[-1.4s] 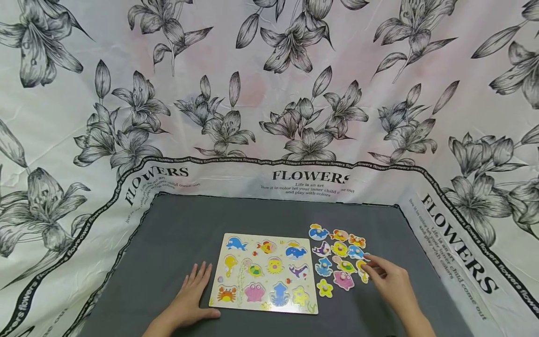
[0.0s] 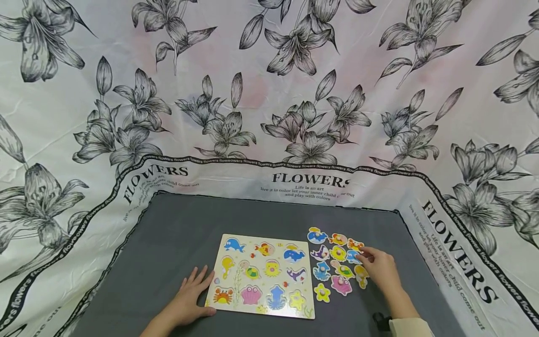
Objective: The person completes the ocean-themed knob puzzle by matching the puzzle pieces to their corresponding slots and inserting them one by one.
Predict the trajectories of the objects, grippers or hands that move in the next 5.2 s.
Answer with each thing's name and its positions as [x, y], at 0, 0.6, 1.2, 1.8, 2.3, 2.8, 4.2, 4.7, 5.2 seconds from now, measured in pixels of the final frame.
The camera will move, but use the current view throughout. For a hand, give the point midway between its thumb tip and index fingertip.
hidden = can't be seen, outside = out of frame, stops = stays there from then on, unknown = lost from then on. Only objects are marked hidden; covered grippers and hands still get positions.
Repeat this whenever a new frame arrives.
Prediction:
light blue dolphin puzzle piece: [355, 256] [353, 257] [352, 256] [354, 254] [347, 249] [337, 243] [284, 233] [272, 233] [260, 233]
right hand: [361, 252] [359, 253] [358, 255] [359, 252] [352, 247] [343, 243] [290, 232] [276, 231] [265, 232]

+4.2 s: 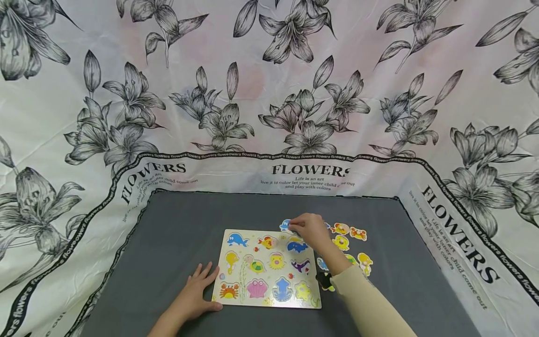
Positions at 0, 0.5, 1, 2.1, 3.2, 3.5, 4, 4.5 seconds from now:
light blue dolphin puzzle piece: [287, 227] [274, 227] [263, 228] [240, 234] [233, 239] stops
right hand: [292, 225] [279, 225] [267, 226] [245, 232] [238, 236] stops

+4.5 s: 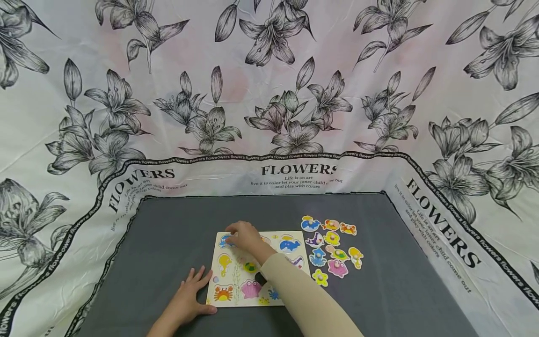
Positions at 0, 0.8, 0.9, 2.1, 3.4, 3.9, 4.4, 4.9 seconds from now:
right hand: [230, 235] [250, 218] [253, 217] [311, 209] [337, 221] [334, 223] [334, 221] [330, 217]

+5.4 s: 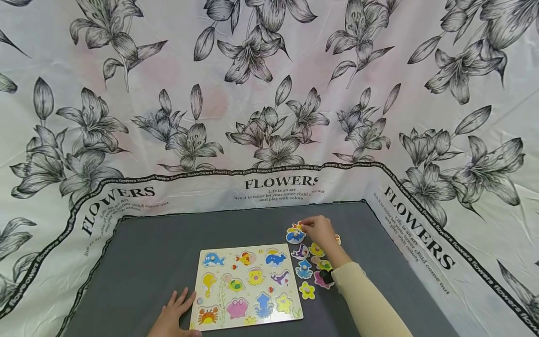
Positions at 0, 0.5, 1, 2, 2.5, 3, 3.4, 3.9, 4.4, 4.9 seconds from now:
orange and yellow fish puzzle piece: [300, 227] [287, 227] [274, 231] [247, 240] [243, 246] [241, 253] stops
right hand: [304, 224] [291, 225] [278, 228] [252, 237] [248, 243] [246, 249] [246, 251] [246, 254] [246, 255] [260, 235]

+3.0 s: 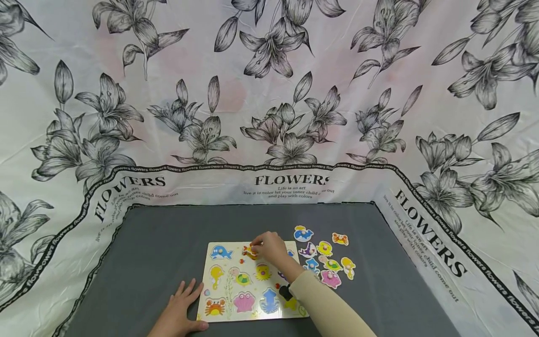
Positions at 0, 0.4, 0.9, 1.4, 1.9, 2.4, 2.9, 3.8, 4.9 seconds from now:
right hand: [255, 246] [255, 248] [255, 251] [255, 251] [271, 232] [293, 222] [306, 225] [305, 232] [300, 227]

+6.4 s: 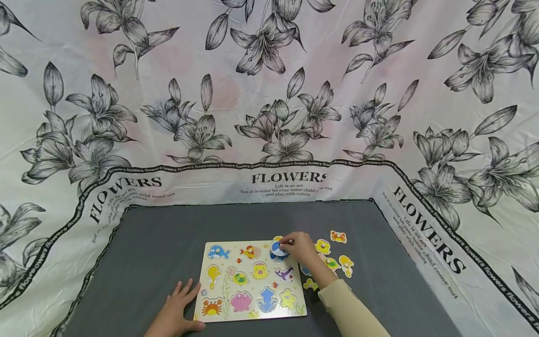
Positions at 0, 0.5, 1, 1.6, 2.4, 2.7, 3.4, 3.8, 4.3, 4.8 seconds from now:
right hand: [284, 244] [282, 248] [281, 250] [281, 251] [298, 240] [307, 242] [338, 249] [348, 255] [349, 264] [349, 264]

